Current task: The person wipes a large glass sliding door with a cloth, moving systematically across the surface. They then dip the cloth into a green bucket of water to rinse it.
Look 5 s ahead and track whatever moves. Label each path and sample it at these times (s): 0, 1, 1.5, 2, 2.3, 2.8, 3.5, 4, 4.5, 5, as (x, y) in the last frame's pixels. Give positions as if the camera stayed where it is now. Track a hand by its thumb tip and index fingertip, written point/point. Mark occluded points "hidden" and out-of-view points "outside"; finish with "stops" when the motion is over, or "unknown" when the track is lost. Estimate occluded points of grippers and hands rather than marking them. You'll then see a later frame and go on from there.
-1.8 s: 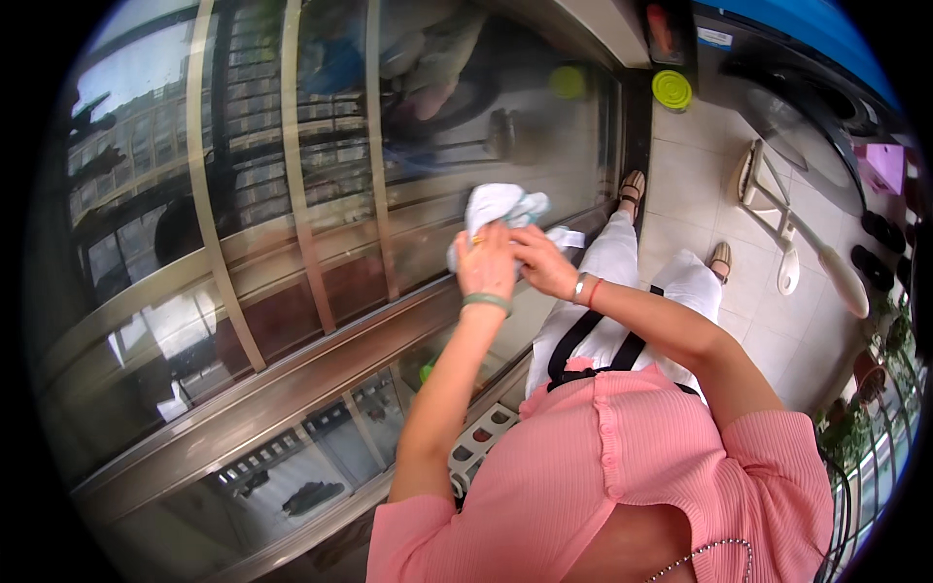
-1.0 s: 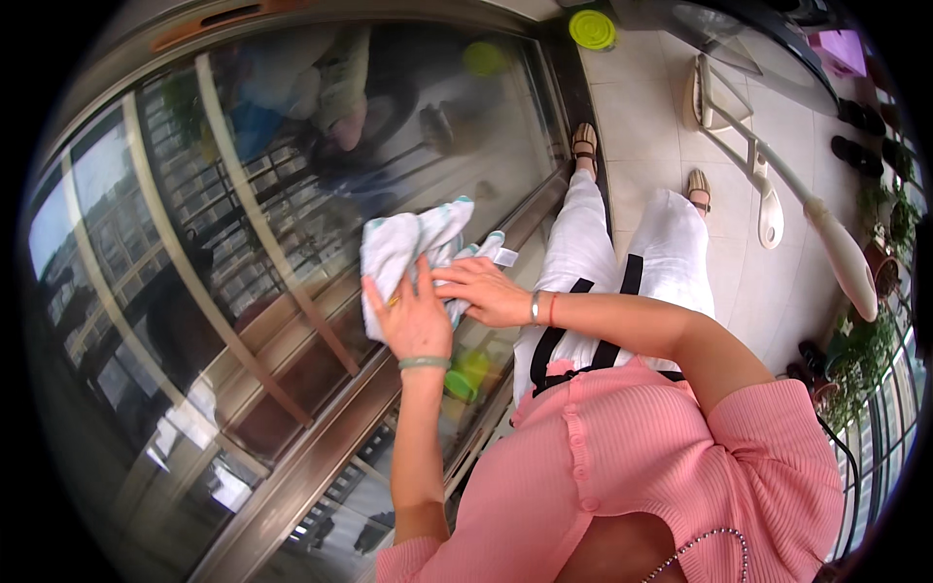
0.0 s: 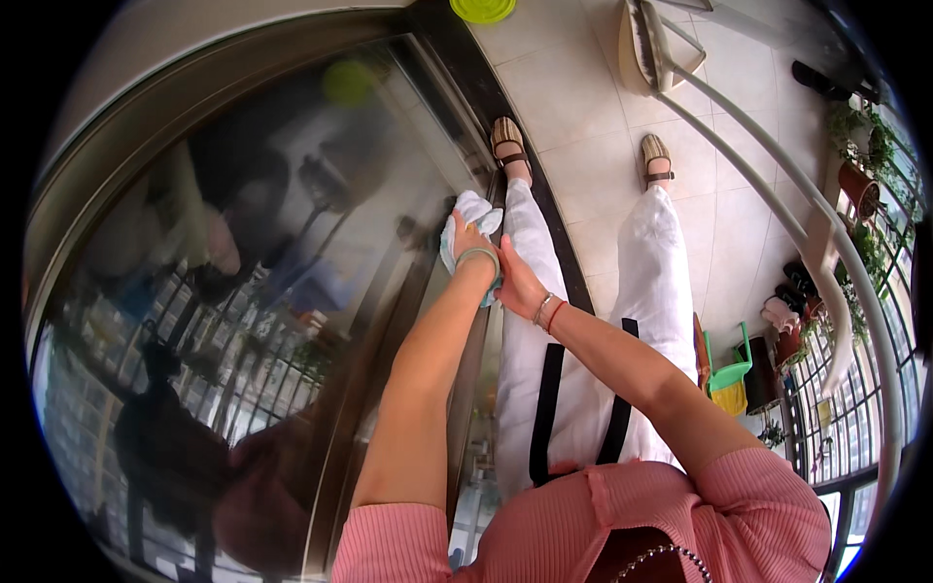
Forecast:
white cloth with teal stripes: (469, 226) (393, 72) (476, 163) (469, 243) (438, 315) (331, 511) hidden (312, 560) outside outside
left hand: (491, 254)/(481, 236) (399, 90)/(390, 73) (486, 179)/(477, 170) (476, 267)/(471, 256) (451, 337)/(439, 319) (368, 514)/(352, 490) unknown
right hand: (505, 234)/(479, 244) (415, 92)/(403, 83) (486, 200)/(487, 176) (472, 287)/(476, 259) (444, 375)/(439, 340) (391, 554)/(360, 531) unknown

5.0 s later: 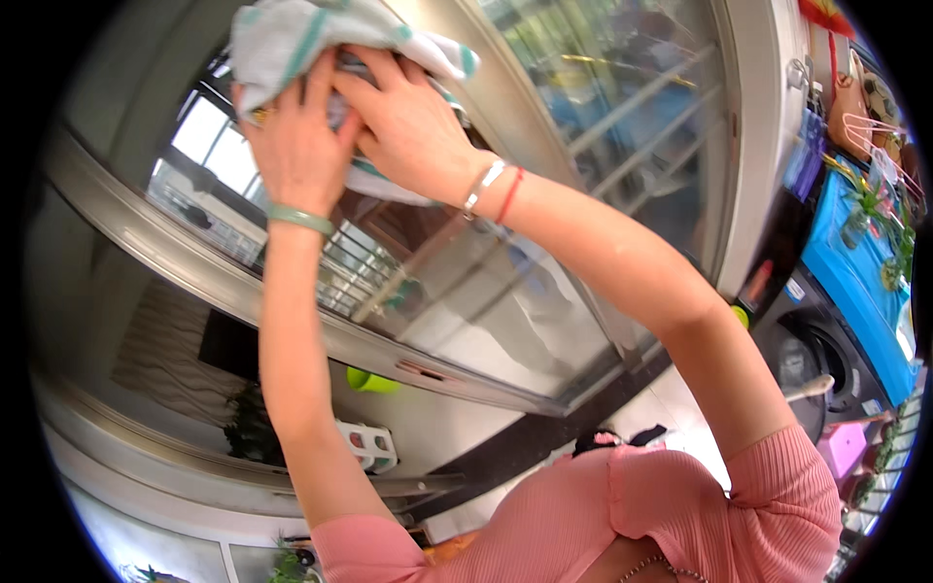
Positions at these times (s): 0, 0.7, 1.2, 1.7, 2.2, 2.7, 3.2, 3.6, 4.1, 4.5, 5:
white cloth with teal stripes: (335, 58) (446, 189) (232, 57) (355, 231) (366, 234) (222, 249) (237, 279) (241, 302) (374, 346) (376, 344) (365, 339)
left hand: (362, 102)/(339, 50) (453, 233)/(442, 202) outside (378, 256)/(342, 230) (379, 257)/(355, 227) (188, 214)/(167, 196) (179, 238)/(154, 220) (196, 269)/(175, 252) (379, 359)/(347, 344) (382, 357)/(356, 347) (381, 354)/(360, 348)
right hand: (370, 125)/(342, 84) (462, 243)/(442, 211) (204, 12)/outside (391, 267)/(370, 256) (410, 263)/(385, 258) (207, 218)/(195, 218) (194, 237)/(186, 231) (208, 271)/(197, 265) (395, 355)/(363, 353) (393, 353)/(365, 353) (393, 345)/(364, 352)

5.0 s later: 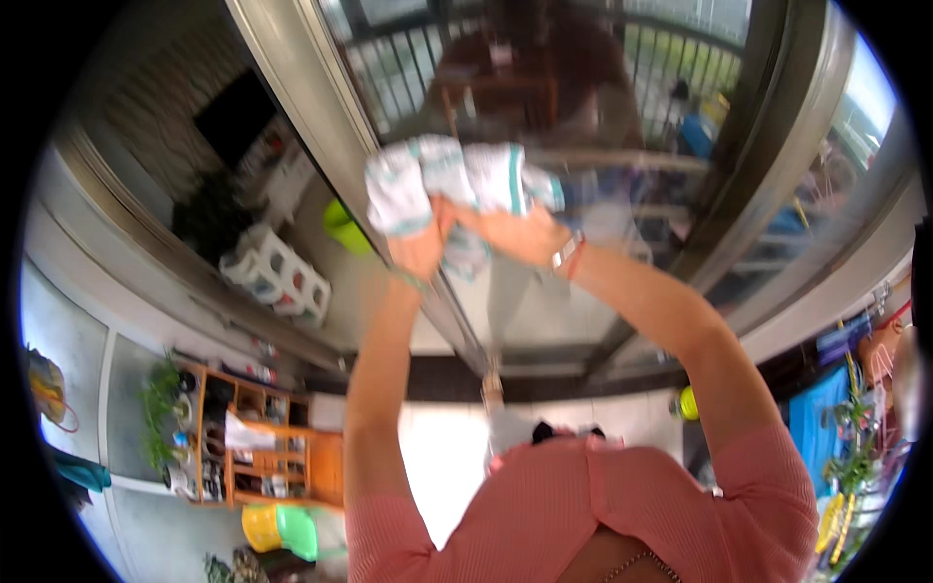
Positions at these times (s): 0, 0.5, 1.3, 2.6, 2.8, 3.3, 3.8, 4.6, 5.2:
white cloth with teal stripes: (452, 187) outside (498, 74) (643, 171) (628, 215) outside (646, 143) outside (440, 18)

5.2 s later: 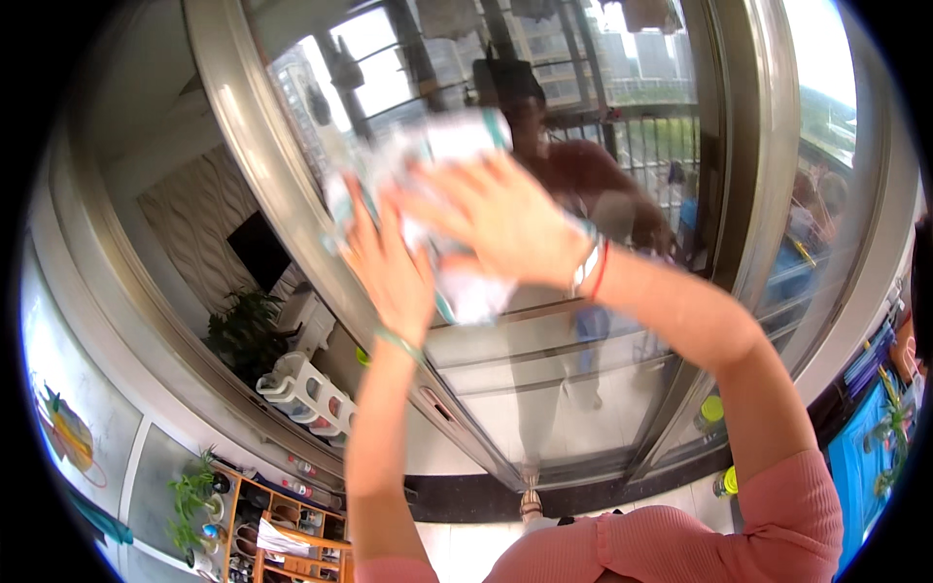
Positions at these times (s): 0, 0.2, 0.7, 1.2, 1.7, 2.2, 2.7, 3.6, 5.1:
white cloth with teal stripes: (426, 197) (476, 341) (337, 106) (355, 140) (451, 351) (402, 226) outside (546, 314) (666, 288)
left hand: (413, 235)/(381, 178) (468, 366)/(453, 335) (319, 112)/(296, 59) (290, 45)/(286, 7) (458, 378)/(440, 345) (398, 269)/(360, 223) outside (530, 325)/(538, 302) (653, 303)/(683, 289)
right hand: (451, 254)/(396, 189) (509, 358)/(466, 345) (362, 90)/(321, 66) unknown

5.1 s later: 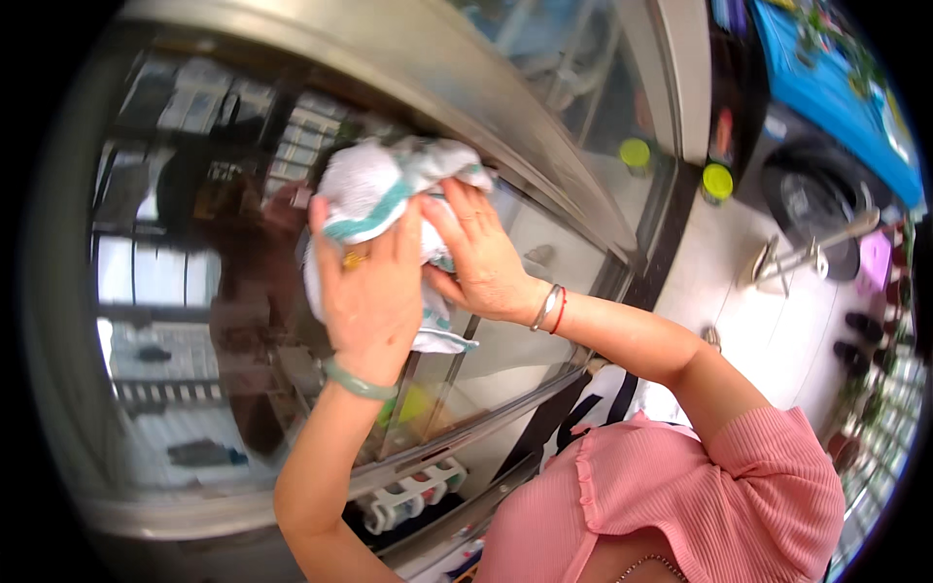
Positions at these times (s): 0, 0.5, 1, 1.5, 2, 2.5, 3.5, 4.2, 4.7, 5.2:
white cloth with teal stripes: (394, 211) (470, 238) (495, 260) (488, 260) (510, 259) (552, 249) (610, 262) (593, 301) (533, 331) (543, 296)
left hand: (398, 247)/(404, 193) (449, 257)/(478, 204) (460, 278)/(502, 234) (466, 283)/(502, 235) (487, 275)/(524, 241) (539, 258)/(566, 236) (612, 260)/(620, 247) (589, 310)/(600, 298) (511, 333)/(539, 324) (522, 297)/(549, 283)
right hand: (425, 267)/(417, 197) (469, 281)/(491, 220) (477, 311)/(514, 254) (465, 307)/(503, 250) (486, 298)/(526, 253) (532, 272)/(566, 247) (597, 273)/(624, 263) (574, 327)/(597, 317) (498, 357)/(535, 346) (516, 327)/(552, 310)

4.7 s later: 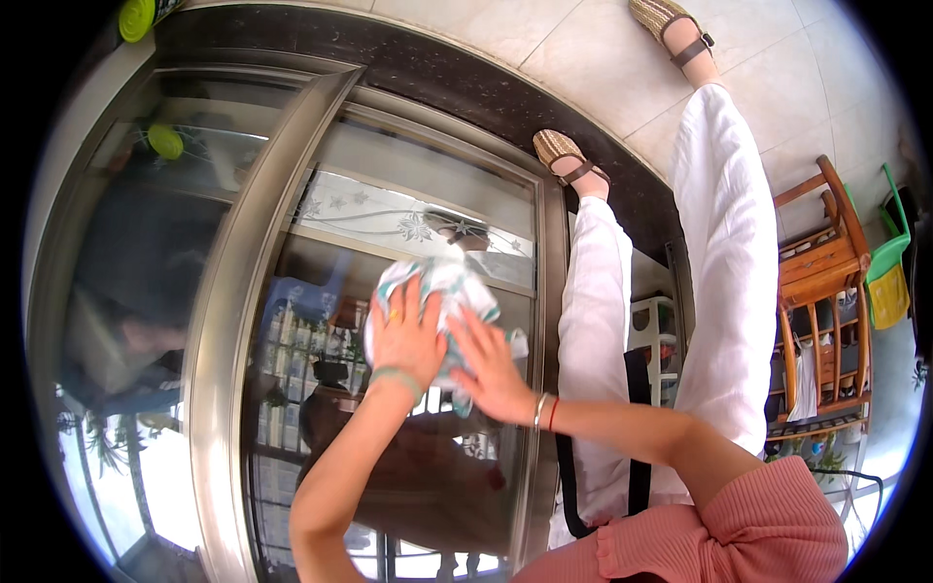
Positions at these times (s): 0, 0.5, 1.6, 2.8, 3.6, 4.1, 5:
white cloth with teal stripes: (437, 309) (389, 300) (480, 168) (455, 457) (474, 194) (448, 220) (447, 426)
left hand: (437, 335)/(432, 293) (390, 323)/(377, 279) (495, 179)/(479, 156) (461, 490)/(447, 453) (484, 210)/(470, 184) (434, 244)/(427, 216) (447, 475)/(436, 432)
right hand: (456, 371)/(453, 321) (421, 347)/(401, 302) (513, 199)/(500, 167) (495, 487)/(466, 469) (511, 228)/(494, 192) (464, 260)/(445, 219) (487, 458)/(457, 451)

